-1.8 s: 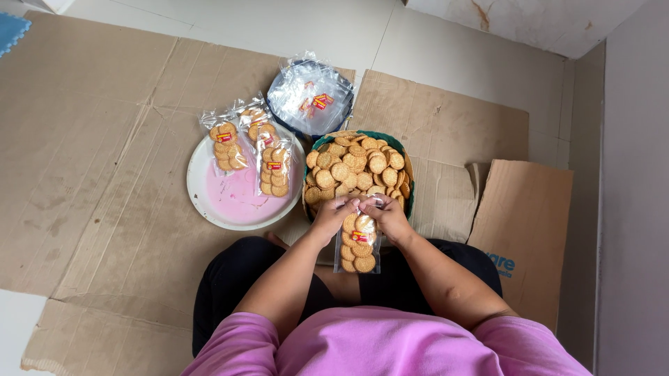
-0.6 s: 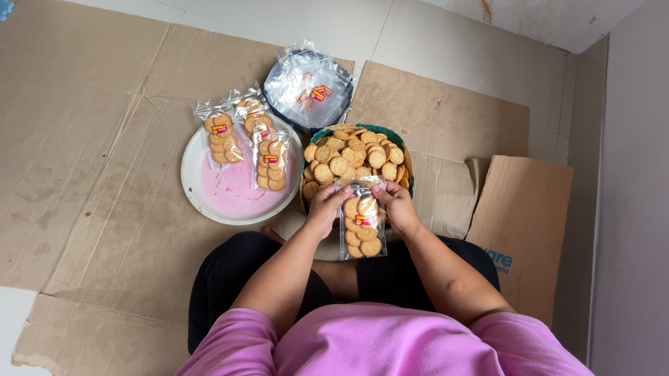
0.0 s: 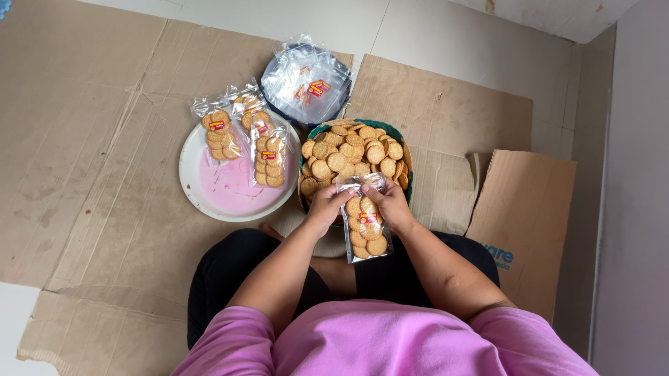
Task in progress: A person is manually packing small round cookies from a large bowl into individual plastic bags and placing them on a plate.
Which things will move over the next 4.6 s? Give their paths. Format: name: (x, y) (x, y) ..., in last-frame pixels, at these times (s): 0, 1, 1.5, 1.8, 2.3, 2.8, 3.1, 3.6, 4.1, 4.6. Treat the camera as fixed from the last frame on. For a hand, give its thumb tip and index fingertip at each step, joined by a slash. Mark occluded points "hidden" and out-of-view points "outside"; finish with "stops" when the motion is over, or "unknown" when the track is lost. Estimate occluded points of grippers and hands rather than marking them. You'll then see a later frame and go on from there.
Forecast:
clear bag of cookies: (366, 220) (366, 221) (366, 221) (361, 220) (361, 217) (353, 210) (351, 212) (356, 214) (352, 210) (346, 203)
left hand: (353, 190)/(353, 190) (354, 189)/(353, 190) (353, 191)/(352, 191) (345, 185)/(345, 187) (361, 186)/(360, 183) (341, 175)/(345, 176) (348, 176)/(349, 179) (354, 178)/(355, 181) (341, 172)/(345, 179) (342, 209)/(343, 189)
right hand: (360, 186)/(364, 188) (365, 183)/(368, 188) (362, 185)/(367, 188) (367, 181)/(368, 188) (360, 181)/(365, 183) (362, 172)/(362, 176) (358, 178)/(360, 180) (363, 179)/(363, 183) (368, 176)/(368, 181) (378, 170)/(376, 179)

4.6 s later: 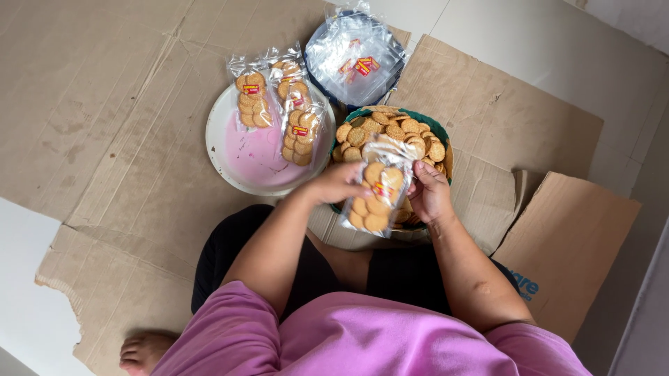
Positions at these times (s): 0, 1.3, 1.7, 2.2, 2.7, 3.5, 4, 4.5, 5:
clear bag of cookies: (377, 190) (304, 134) (298, 135) (251, 120) (281, 140) (254, 122) (231, 92) (269, 116) (275, 117)
clear bag of cookies: (300, 134) hidden (295, 139) (250, 123) (284, 137) (267, 127) (214, 113) (272, 124) hidden
clear bag of cookies: (295, 96) (295, 96) (295, 96) (295, 96) (295, 96) (263, 97) (282, 125) (294, 105) (304, 110)
left hand: (373, 195)/(377, 174) (305, 151)/(276, 126) (303, 149)/(285, 133) (260, 126)/(241, 122) (282, 153)/(272, 141) (266, 140)/(259, 130) (234, 123)/(221, 119) (286, 139)/(252, 112) (291, 141)/(247, 109)
right hand: (418, 161)/(414, 170) (422, 162)/(407, 163) (421, 161)/(407, 162) (420, 161)/(406, 162) (372, 174)/(370, 171) (295, 117)/(300, 107) (295, 156)/(291, 136) (307, 120)/(329, 90) (314, 123)/(322, 99)

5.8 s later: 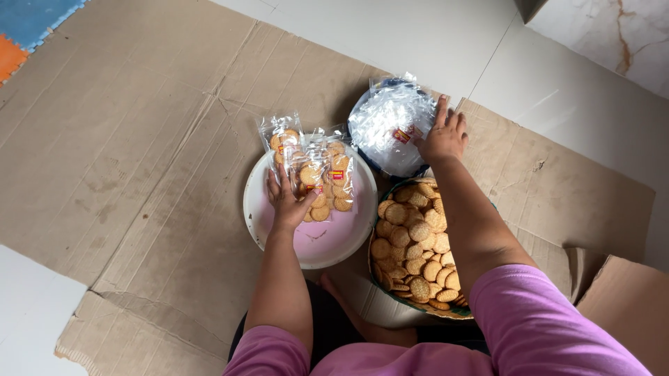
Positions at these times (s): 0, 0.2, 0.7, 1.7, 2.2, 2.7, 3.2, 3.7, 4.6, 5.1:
clear bag of cookies: (314, 186) (314, 187) (318, 191) (351, 219) stops
clear bag of cookies: (285, 149) (285, 148) (291, 153) (324, 179) stops
clear plastic bag with red label: (410, 133) (406, 133) (431, 133) (441, 304) (437, 299) (430, 296) (411, 250) (410, 249) (436, 279) (467, 239)
small round cookie: hidden hidden hidden hidden hidden hidden hidden hidden (468, 272) (433, 241)
left hand: (320, 193)/(280, 165) (319, 192)/(283, 165) (324, 188)/(297, 160) (425, 250)/(476, 266) (442, 279)/(475, 264) (432, 278)/(461, 258) (398, 239)/(433, 222) (399, 233)/(425, 225) (423, 251)/(452, 264) (431, 248)/(443, 236)
right hand: (416, 140)/(445, 98) (426, 138)/(440, 114) (471, 147)/(473, 139) (477, 284)/(483, 263) (486, 283)/(491, 276) (472, 285)/(475, 286) (498, 215)/(494, 210) (435, 242)/(433, 235) (481, 261)/(473, 260) (505, 233)/(510, 243)

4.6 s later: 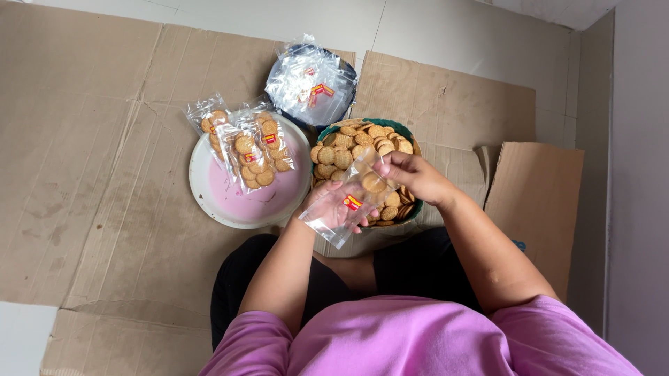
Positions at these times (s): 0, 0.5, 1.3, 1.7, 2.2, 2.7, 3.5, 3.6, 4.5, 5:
clear plastic bag with red label: (352, 200) (372, 158) (342, 141) (341, 138) (346, 139) (357, 154) (369, 168) stops
small round cookie: (373, 183) (349, 172) (315, 157) (313, 155) (317, 153) (328, 161) (340, 168) stops
small round cookie: hidden hidden hidden hidden (394, 168) (418, 133) (372, 174) (371, 172) (361, 176) (354, 181)
left hand: (338, 181)/(367, 186) (346, 177)/(357, 166) (329, 165)/(326, 163) (325, 164)/(323, 159) (329, 163)/(329, 155) (337, 173)/(339, 156) (346, 175)/(352, 171) (347, 176)/(353, 174) (345, 163)/(343, 172) (341, 165)/(345, 170)
right hand: (379, 169)/(377, 172) (395, 141)/(402, 149) (327, 210)/(333, 207) (326, 216)/(330, 212) (401, 170)/(402, 167) (421, 138)/(433, 130) (386, 185)/(380, 162) (388, 181)/(384, 160) (371, 183)/(372, 167) (374, 188)/(370, 172)

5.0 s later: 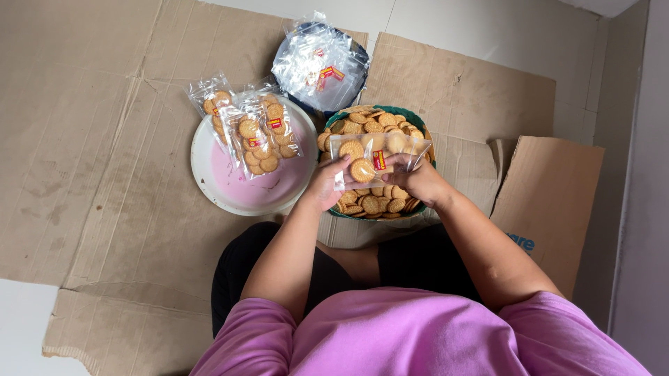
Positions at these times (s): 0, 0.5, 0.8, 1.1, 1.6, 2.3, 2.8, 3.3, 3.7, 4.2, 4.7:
clear plastic bag with red label: (378, 160) (374, 169) (376, 169) (374, 170) (370, 157) (364, 149) (354, 143) (355, 145) (359, 154) (367, 163) (374, 170)
small round cookie: (351, 151) (347, 160) (350, 161) (349, 161) (339, 157) (333, 151) (323, 149) (323, 149) (328, 155) (337, 160) (346, 163)
small round cookie: (363, 170) (351, 176) (352, 180) (349, 182) (343, 176) (338, 171) (332, 168) (330, 168) (332, 173) (338, 178) (346, 185)
small round cookie: hidden hidden hidden hidden hidden hidden hidden (411, 157) (425, 127) (374, 165) (366, 176)
left hand: (350, 153)/(354, 159) (355, 155)/(364, 159) (359, 159)/(359, 155) (358, 161)/(357, 154) (351, 161)/(353, 146) (341, 154)/(347, 137) (330, 151)/(333, 135) (331, 152)/(335, 135) (336, 156)/(340, 140) (346, 163)/(352, 147) (358, 170)/(358, 153)
right hand: (383, 178)/(380, 161) (389, 194)/(374, 179) (391, 196)/(377, 178) (389, 197)/(377, 181) (397, 165)/(393, 162) (419, 136)/(418, 131) (372, 210)/(377, 201) (409, 162)/(409, 153) (430, 135)/(445, 122) (403, 152)/(402, 144) (391, 188)/(381, 174)

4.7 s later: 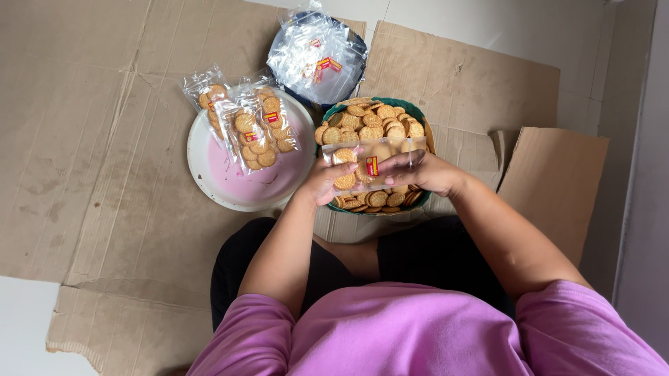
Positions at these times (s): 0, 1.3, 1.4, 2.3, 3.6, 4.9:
clear plastic bag with red label: (372, 165) (373, 157) (374, 156) (361, 147) (342, 134) (366, 158)
small round cookie: (344, 158) (342, 157) (343, 156) (327, 147) (309, 141) (330, 152)
small round cookie: (344, 180) (350, 179) (351, 178) (336, 168) (322, 160) (337, 173)
small round cookie: (365, 170) (357, 154) (358, 152) (343, 144) (324, 136) (346, 152)
small round cookie: hidden hidden hidden hidden (395, 168) (373, 162)
left hand: (356, 165)/(356, 147) (361, 169)/(358, 157) (361, 164)/(360, 156) (339, 145)/(342, 147) (314, 136)/(324, 138) (343, 154)/(343, 152)
right hand: (390, 183)/(380, 168) (388, 169)/(381, 153) (394, 169)/(385, 151) (395, 145)/(401, 147) (394, 168)/(399, 162) (393, 167)/(387, 147)

